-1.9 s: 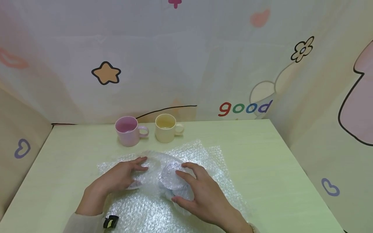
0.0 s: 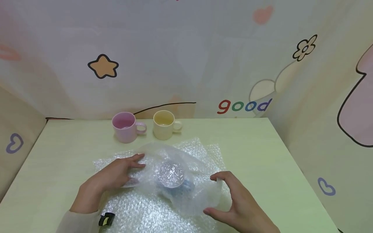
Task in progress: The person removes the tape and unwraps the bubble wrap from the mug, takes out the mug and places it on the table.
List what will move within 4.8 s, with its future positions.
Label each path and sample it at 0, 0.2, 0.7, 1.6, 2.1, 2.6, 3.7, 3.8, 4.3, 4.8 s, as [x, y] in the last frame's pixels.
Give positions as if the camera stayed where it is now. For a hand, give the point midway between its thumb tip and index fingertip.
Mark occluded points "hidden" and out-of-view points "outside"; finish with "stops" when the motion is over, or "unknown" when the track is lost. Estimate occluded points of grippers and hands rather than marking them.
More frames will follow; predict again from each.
right hand: [207, 189] [211, 191] [223, 201] [221, 217] [217, 216] [209, 209] [200, 209] stops

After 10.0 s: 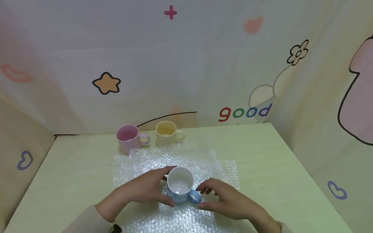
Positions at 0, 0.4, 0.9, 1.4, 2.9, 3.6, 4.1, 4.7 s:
blue mug with white interior: [180, 185] [180, 185] [181, 184] [185, 169] [202, 128] [204, 120] [205, 126] [205, 131]
left hand: [180, 182] [184, 183] [184, 182] [188, 170] [203, 125] [205, 118] [207, 124] [207, 128]
right hand: [199, 192] [198, 194] [198, 192] [201, 177] [214, 128] [216, 117] [216, 124] [216, 128]

